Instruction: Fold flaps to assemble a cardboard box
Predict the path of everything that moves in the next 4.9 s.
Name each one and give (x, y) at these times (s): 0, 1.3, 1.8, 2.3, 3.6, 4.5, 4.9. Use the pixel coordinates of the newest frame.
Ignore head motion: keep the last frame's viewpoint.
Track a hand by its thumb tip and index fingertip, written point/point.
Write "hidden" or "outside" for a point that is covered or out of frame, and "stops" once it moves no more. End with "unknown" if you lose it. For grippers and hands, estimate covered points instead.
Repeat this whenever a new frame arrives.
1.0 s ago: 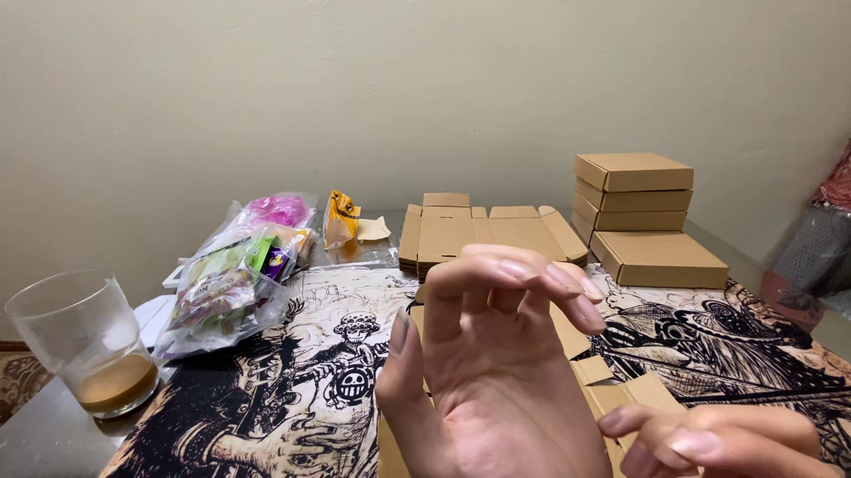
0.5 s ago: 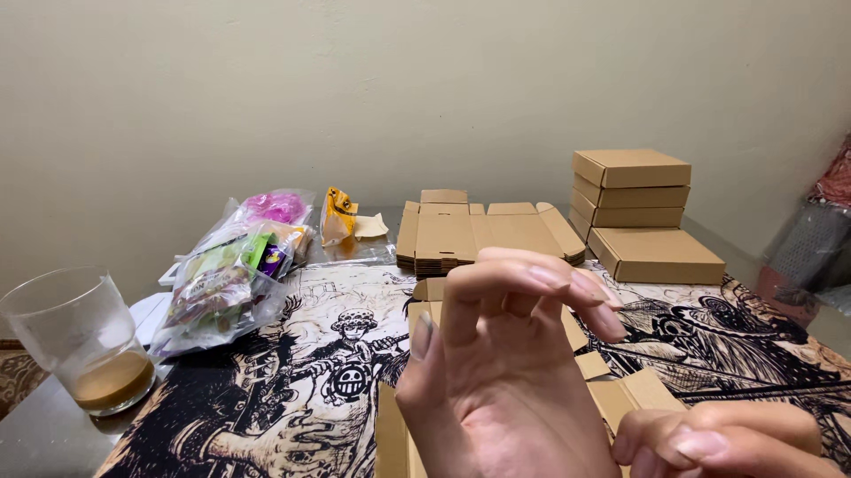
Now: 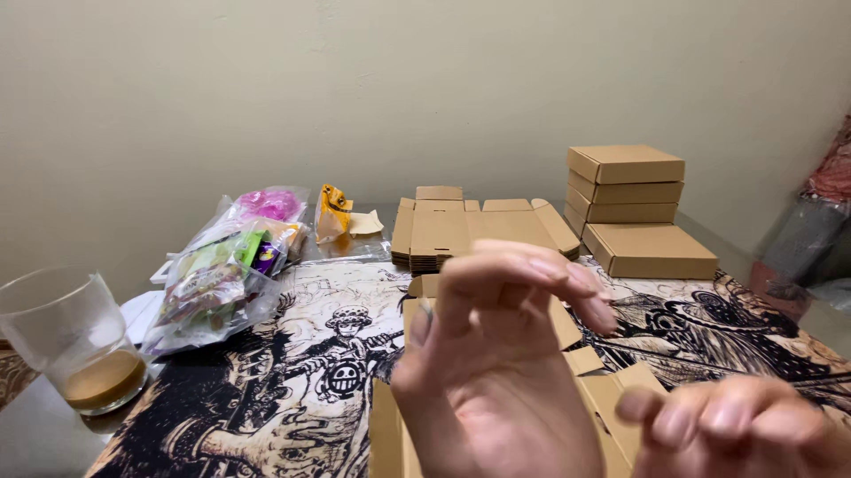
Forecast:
unfolded cardboard box blank: (505, 385) (527, 385) (511, 345) stops
left hand: (413, 319)/(542, 286) (425, 389)/(434, 343) (420, 370)/(413, 346) (426, 387)/(420, 378) (477, 437)/(419, 353) (481, 429)/(435, 364) (479, 426)/(434, 352)
right hand: (621, 304)/(654, 345) (656, 384)/(652, 367) (641, 350)/(637, 335) (631, 342)/(637, 315) (606, 406)/(587, 364) (612, 399)/(611, 362) (601, 388)/(597, 344)

